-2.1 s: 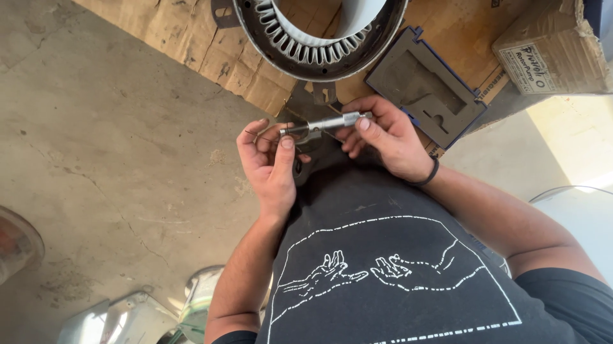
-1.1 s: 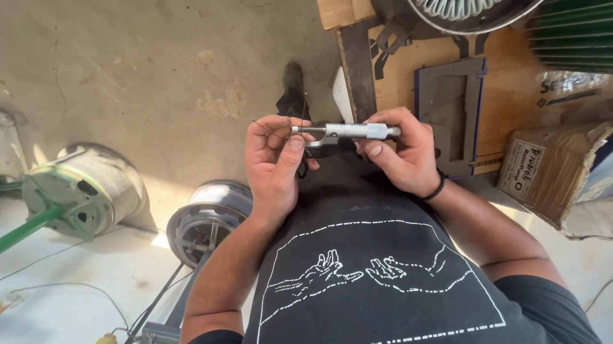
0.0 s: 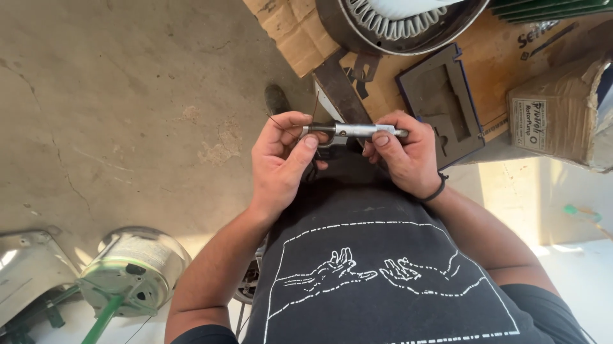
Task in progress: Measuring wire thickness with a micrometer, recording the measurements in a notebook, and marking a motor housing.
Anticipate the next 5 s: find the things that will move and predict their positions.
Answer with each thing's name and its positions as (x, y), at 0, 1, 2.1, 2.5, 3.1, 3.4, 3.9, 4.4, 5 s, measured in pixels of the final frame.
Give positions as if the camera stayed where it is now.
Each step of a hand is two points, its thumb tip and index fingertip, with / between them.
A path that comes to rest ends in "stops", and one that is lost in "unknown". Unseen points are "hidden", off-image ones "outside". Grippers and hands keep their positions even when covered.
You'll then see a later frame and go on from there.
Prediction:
silver micrometer: (346, 132) (361, 149) (362, 151) (362, 150) (364, 147) (361, 145) (358, 143) (357, 144) (352, 144)
thin copper wire piece: (311, 125) (329, 149) (329, 147) (331, 145) (333, 143) (330, 141) (327, 141) (326, 142) (319, 141)
left hand: (313, 139)/(308, 120) (339, 171)/(344, 146) (339, 169)/(343, 143) (339, 165)/(343, 139) (343, 161)/(346, 135) (339, 159)/(341, 134) (338, 159)/(337, 134) (337, 159)/(337, 135) (329, 158)/(333, 138)
right hand: (376, 133)/(371, 135) (392, 152)/(390, 132) (388, 142)/(385, 156) (390, 135)/(387, 157) (396, 131)/(385, 153) (402, 126)/(381, 150) (392, 126)/(380, 145) (390, 126)/(380, 145) (381, 137)/(376, 140)

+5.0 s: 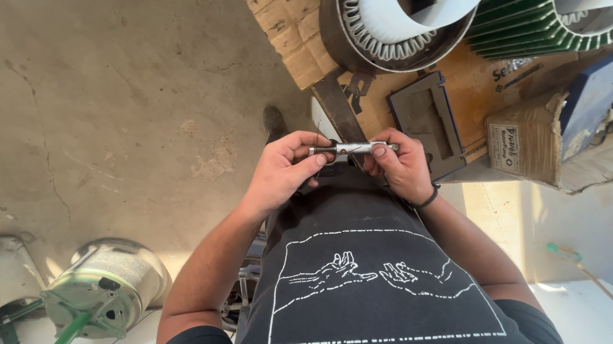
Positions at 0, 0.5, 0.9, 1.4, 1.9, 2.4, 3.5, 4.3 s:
silver micrometer: (346, 150) (349, 152) (349, 152) (347, 150) (345, 149) (342, 142) (342, 135) (341, 135)
thin copper wire piece: (316, 144) (319, 146) (319, 146) (318, 144) (315, 145) (312, 139) (310, 127) (312, 126)
left hand: (324, 159)/(329, 143) (328, 162)/(332, 145) (326, 161)/(331, 144) (326, 158)/(329, 142) (329, 170)/(328, 142) (322, 163)/(324, 137) (311, 134)/(308, 118) (315, 136)/(308, 117)
right hand: (372, 145)/(368, 149) (380, 132)/(376, 167) (378, 133)/(376, 169) (375, 133)/(373, 166) (374, 131)/(370, 159) (369, 137)/(361, 136) (376, 147)/(371, 132) (395, 122)/(369, 168)

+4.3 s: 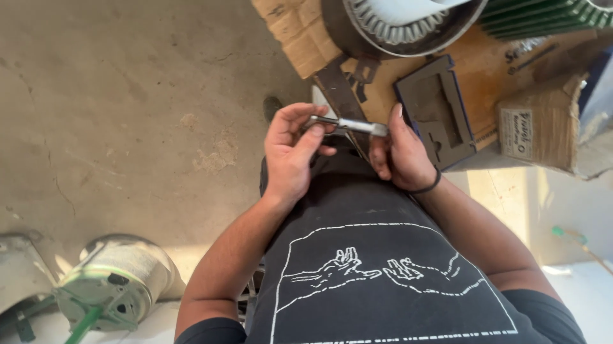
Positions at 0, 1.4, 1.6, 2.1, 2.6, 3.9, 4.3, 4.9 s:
silver micrometer: (346, 125) (341, 130) (344, 131) (340, 135) (341, 135) (343, 144) (343, 149) (347, 150)
thin copper wire piece: (315, 117) (313, 119) (315, 120) (310, 121) (312, 122) (310, 137) (314, 150) (318, 149)
left hand: (319, 127)/(311, 108) (306, 129)/(293, 110) (309, 131)/(295, 111) (301, 133)/(291, 116) (302, 135)/(293, 120) (304, 148)/(298, 135) (309, 155)/(304, 141) (316, 155)/(311, 143)
right hand: (402, 109)/(375, 159) (379, 140)/(381, 129) (392, 129)/(382, 150) (376, 141)/(364, 130) (379, 139)/(363, 135) (357, 153)/(358, 145) stops

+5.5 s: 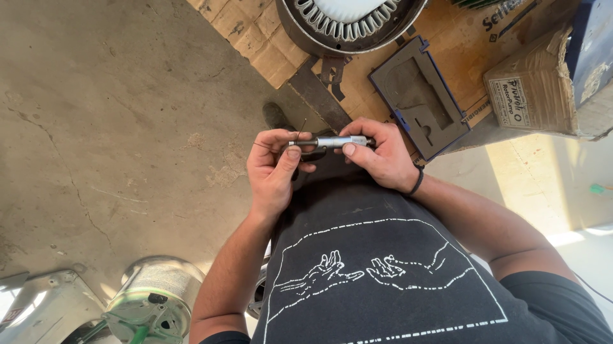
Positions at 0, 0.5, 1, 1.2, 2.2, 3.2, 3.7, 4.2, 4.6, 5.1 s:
silver micrometer: (327, 142) (324, 137) (326, 134) (329, 133) (288, 144) (161, 181) (196, 125) (211, 133) (211, 152) (208, 172)
thin copper wire piece: (296, 140) (294, 131) (296, 127) (299, 128) (255, 147) (133, 195) (164, 139) (179, 145) (181, 167) (187, 210)
left hand: (295, 148)/(292, 138) (296, 138)/(295, 129) (297, 138)/(297, 125) (300, 141)/(300, 125) (253, 160)/(255, 141) (136, 210)/(139, 189) (170, 154)/(172, 133) (170, 158)/(175, 129) (182, 179)/(176, 151) (201, 215)/(189, 191)
right hand: (343, 147)/(338, 141) (342, 140)/(336, 137) (353, 123)/(341, 128) (361, 118)/(346, 119) (315, 137)/(309, 124) (185, 173)/(174, 154) (235, 88)/(217, 88) (242, 104)/(232, 99) (238, 133)/(228, 117) (238, 147)/(234, 136)

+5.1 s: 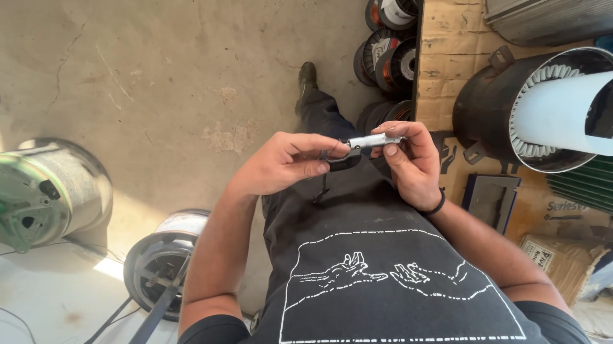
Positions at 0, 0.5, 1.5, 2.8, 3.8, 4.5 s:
silver micrometer: (358, 143) (356, 153) (354, 167) (351, 154) (356, 149) (355, 151)
thin copper wire piece: (327, 156) (323, 162) (324, 170) (322, 155) (324, 154) (327, 157)
left hand: (331, 168)/(346, 145) (337, 173)/(358, 133) (334, 186)/(354, 151) (322, 167)/(329, 142) (329, 159)/(337, 136) (328, 160)/(333, 139)
right hand: (389, 146)/(391, 136) (389, 153)/(392, 141) (392, 167)/(398, 158) (385, 147)/(381, 140) (392, 146)/(392, 140) (390, 146)/(388, 141)

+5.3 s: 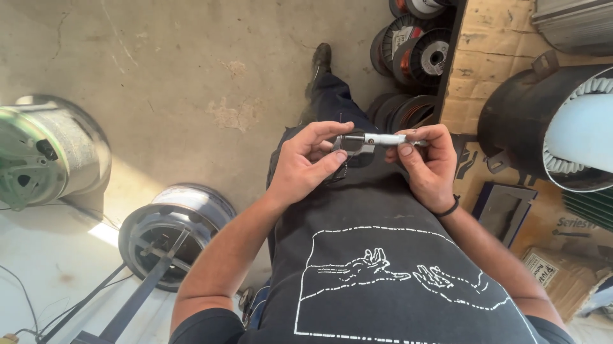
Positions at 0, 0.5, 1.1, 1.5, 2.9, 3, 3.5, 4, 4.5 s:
silver micrometer: (374, 140) (378, 138) (371, 136) (369, 139) (366, 127) (365, 122) (345, 59) outside outside
thin copper wire piece: (341, 135) (337, 128) (332, 129) (329, 131) (348, 103) (344, 100) (322, 30) outside outside
left hand: (344, 155)/(347, 128) (340, 148)/(335, 112) (342, 130)/(339, 115) (339, 130)/(341, 118) (334, 128)/(337, 111) (331, 121)/(334, 109) (313, 55)/(315, 39) outside outside
right hand: (405, 147)/(412, 141) (412, 145)/(418, 139) (402, 150)/(408, 142) (394, 157)/(404, 149) (401, 123)/(383, 130) (399, 118)/(381, 127) (385, 52)/(367, 69) outside outside

